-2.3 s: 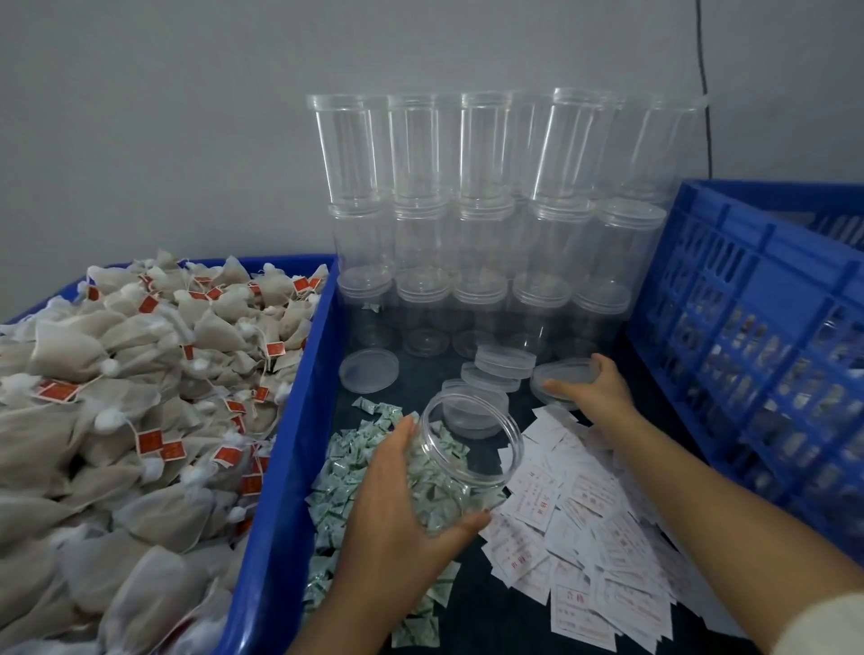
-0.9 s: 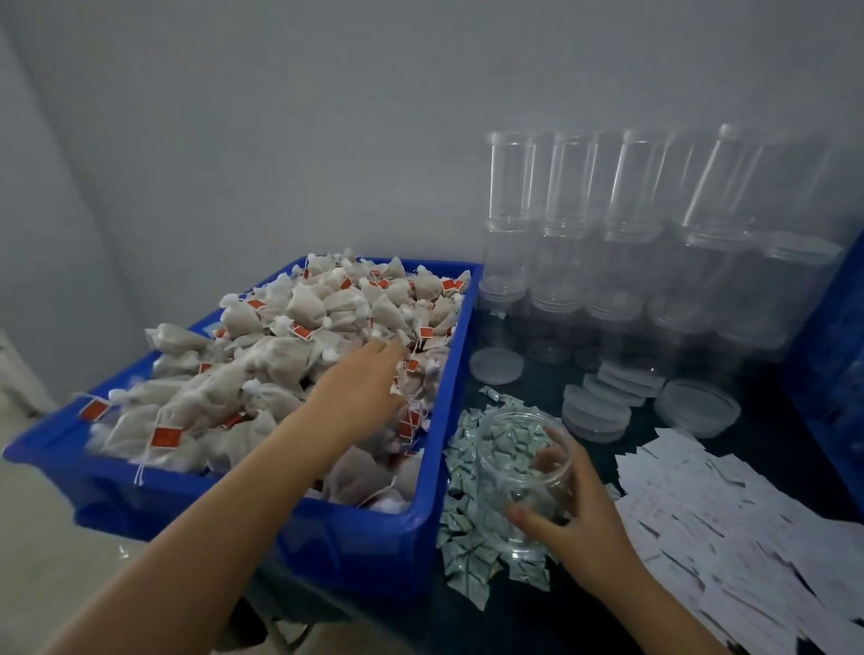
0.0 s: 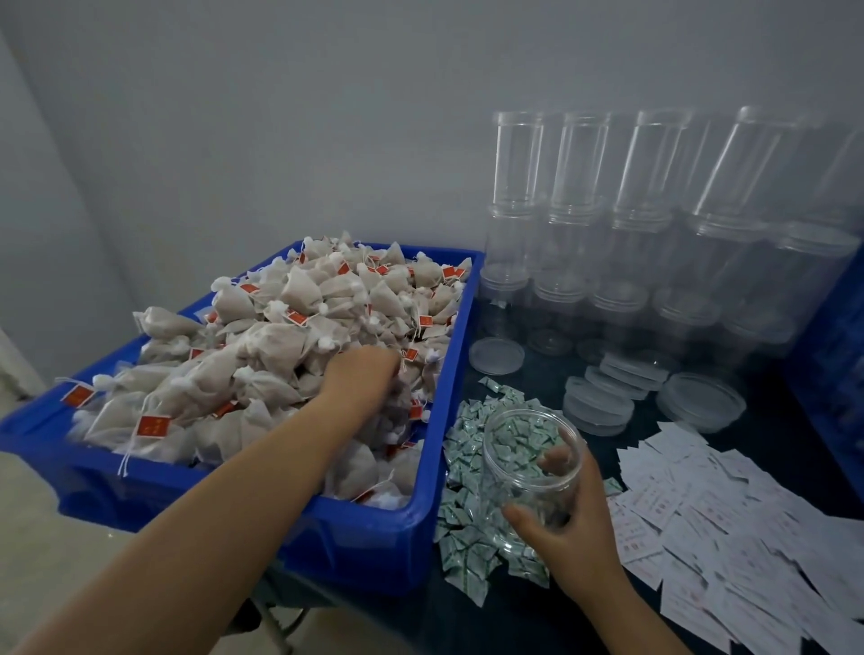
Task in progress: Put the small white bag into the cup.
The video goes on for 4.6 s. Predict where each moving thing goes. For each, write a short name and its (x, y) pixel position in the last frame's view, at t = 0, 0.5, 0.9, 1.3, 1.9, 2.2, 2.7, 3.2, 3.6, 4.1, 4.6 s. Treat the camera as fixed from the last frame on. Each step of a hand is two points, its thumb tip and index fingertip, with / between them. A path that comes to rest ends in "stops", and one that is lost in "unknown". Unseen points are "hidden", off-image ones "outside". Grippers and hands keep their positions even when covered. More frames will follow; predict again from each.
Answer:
small white bag with red tag: hidden (402, 339) (415, 310) (548, 411) (542, 476) (538, 501) stops
small white bag with red tag: hidden hidden hidden hidden hidden hidden hidden hidden hidden (418, 379) (516, 377)
left hand: (393, 367)/(389, 365) (404, 331)/(409, 312) (411, 297)/(422, 294) (549, 390)/(561, 388) (558, 447)/(549, 456) (560, 453)/(555, 453) (435, 372)/(434, 368) (429, 437)/(440, 405) (424, 425)/(430, 420) (421, 382)/(420, 382) (508, 369)/(520, 358)

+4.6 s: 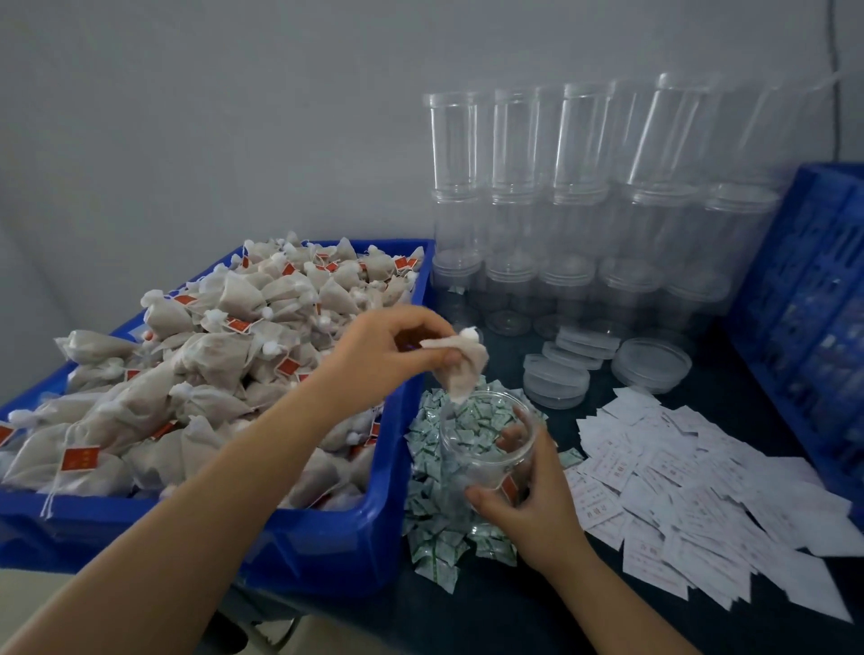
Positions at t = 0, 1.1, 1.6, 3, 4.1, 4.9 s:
small white bag with red tag: (462, 361) (494, 476) stops
small white bag with red tag: hidden hidden hidden (372, 330) (489, 381) (505, 427)
left hand: (454, 354)/(464, 341) (474, 385)/(477, 380) (375, 442)/(392, 437) (360, 325)/(363, 323) (475, 377)/(485, 360) (494, 415)/(497, 402)

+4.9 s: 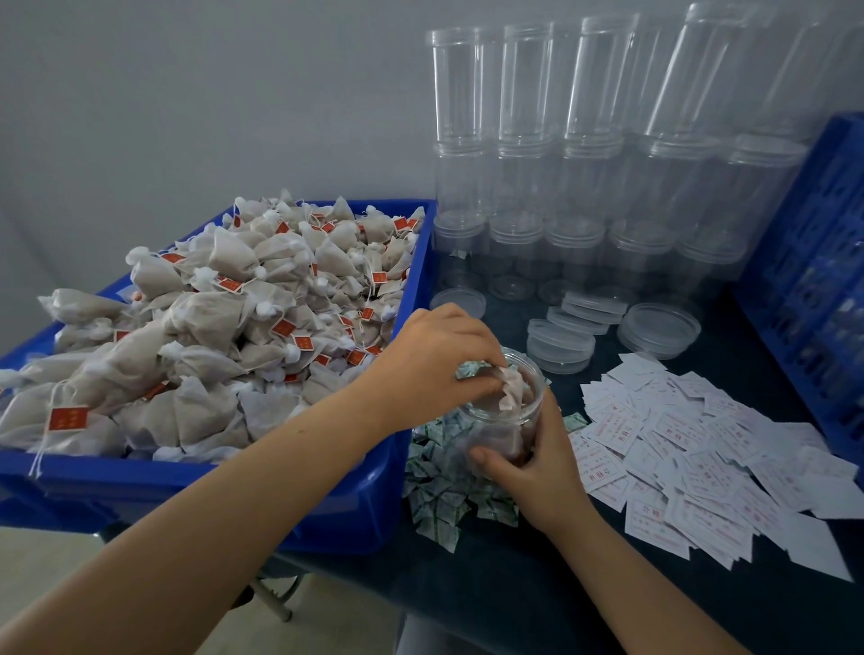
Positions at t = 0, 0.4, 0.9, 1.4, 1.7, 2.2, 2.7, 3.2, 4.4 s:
small white bag with red tag: (510, 389) (486, 403) (483, 405) (487, 406) (488, 405) (487, 404) (486, 403) (486, 404) hidden
small white bag with red tag: hidden hidden hidden hidden hidden (357, 286) (383, 261) (482, 322) (489, 409)
left hand: (499, 378)/(502, 364) (493, 356)/(498, 342) (361, 304)/(366, 286) (327, 344)/(324, 326) (330, 344)/(332, 333) (358, 274)/(359, 290) (383, 252)/(393, 252) (479, 316)/(492, 310) (410, 293)/(420, 284)

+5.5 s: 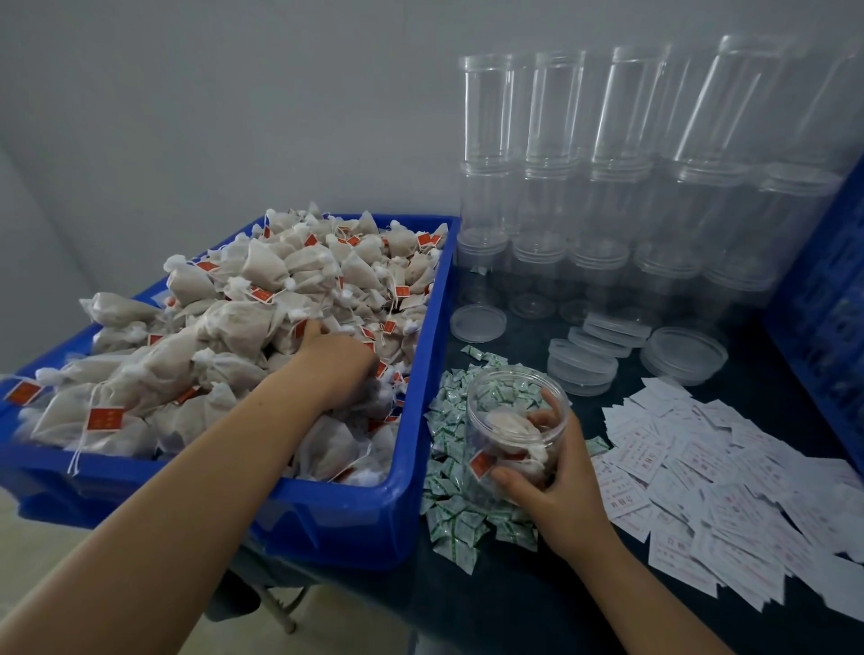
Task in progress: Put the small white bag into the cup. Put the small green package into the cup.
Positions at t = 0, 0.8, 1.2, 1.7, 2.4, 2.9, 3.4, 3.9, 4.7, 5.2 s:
small white bag with red tag: hidden (454, 312) (505, 363) (525, 408) (522, 443) (514, 431) (511, 428) (512, 429) (512, 429) (517, 448)
small green packet: hidden hidden hidden hidden hidden hidden hidden (528, 368) (524, 370) (517, 423)
left hand: (372, 375)/(363, 375) (458, 305)/(468, 292) (507, 358)/(524, 340) (522, 394)/(535, 376) (557, 438)/(522, 451) (537, 319)/(536, 324) (520, 371)/(535, 368) (520, 362)/(526, 356) (537, 364)/(546, 357) (526, 410)/(533, 411)

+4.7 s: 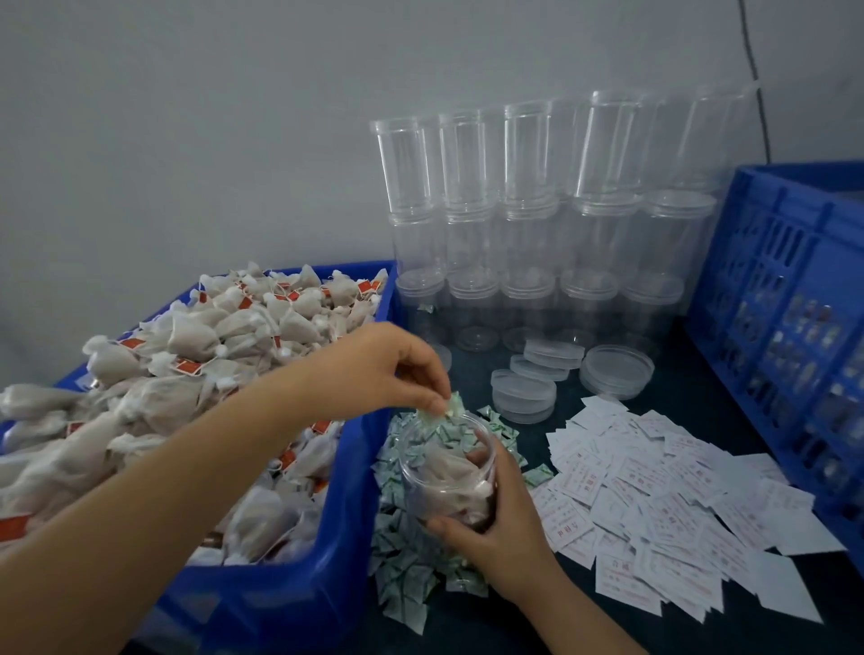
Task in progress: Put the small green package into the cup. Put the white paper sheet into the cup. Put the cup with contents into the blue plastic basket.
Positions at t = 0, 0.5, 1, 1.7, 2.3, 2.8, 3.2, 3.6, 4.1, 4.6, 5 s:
transparent plastic cup: (448, 479) (450, 483) (480, 460) (698, 497) (693, 506) (695, 510) (695, 511) (693, 505) (691, 503) (696, 496) (700, 504)
small white bag with red tag: (447, 474) (453, 493) (481, 473) (693, 501) (688, 515) (691, 520) hidden hidden hidden hidden hidden
small green packet: (440, 417) (450, 467) (483, 446) (704, 478) (696, 491) (695, 496) (698, 502) hidden hidden hidden hidden
white paper slip with red print: hidden hidden hidden (569, 517) (558, 489) (681, 401) (705, 474) (694, 491) (695, 492) (703, 496) (697, 484)
left hand: (453, 409)/(458, 402) (457, 453)/(465, 453) (468, 370)/(467, 377) (575, 529)/(547, 496) (561, 493)/(551, 485) (655, 379)/(696, 369) (714, 443)/(718, 446) (712, 450)/(715, 456) (744, 430)/(689, 366) (732, 586)/(684, 459) (734, 579)/(704, 459)
right hand: (421, 527)/(466, 424) (427, 524)/(469, 422) (452, 516)/(493, 408) (663, 530)/(728, 450) (658, 552)/(730, 465) (660, 558)/(726, 468) (655, 553)/(715, 461) (650, 544)/(709, 452) (648, 545)/(707, 452) (672, 542)/(747, 437) (694, 530)/(626, 396)

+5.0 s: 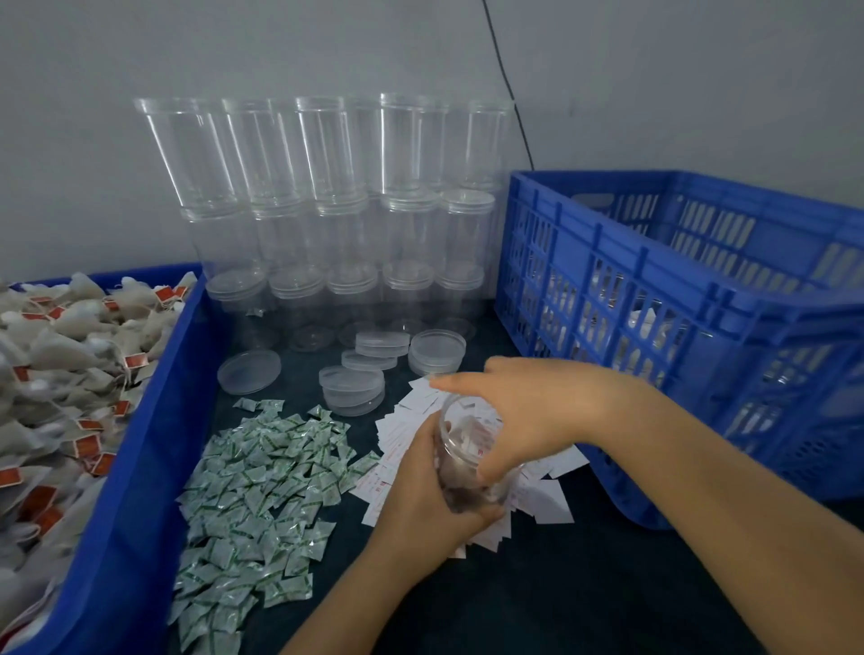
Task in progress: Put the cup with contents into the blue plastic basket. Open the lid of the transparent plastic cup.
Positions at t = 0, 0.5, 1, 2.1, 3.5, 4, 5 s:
transparent plastic cup: (475, 455) (560, 188) (691, 198) hidden hidden hidden hidden
white paper slip with red print: (473, 439) (586, 160) hidden hidden hidden hidden hidden
transparent plastic cup with lid: (410, 144) (410, 144) (410, 144) (410, 144) (399, 143) (398, 124) (378, 395)
left hand: (505, 509)/(474, 417) (558, 320)/(487, 219) (534, 289)/(514, 230) (539, 308)/(534, 256) (318, 356)/(319, 309) (319, 354)/(322, 308) (360, 443)/(392, 370)
right hand: (469, 478)/(419, 374) (579, 136)/(525, 119) (674, 189)/(689, 167) (834, 356)/(777, 359) (362, 98)/(411, 81) (366, 64)/(425, 51) (396, 355)/(365, 400)

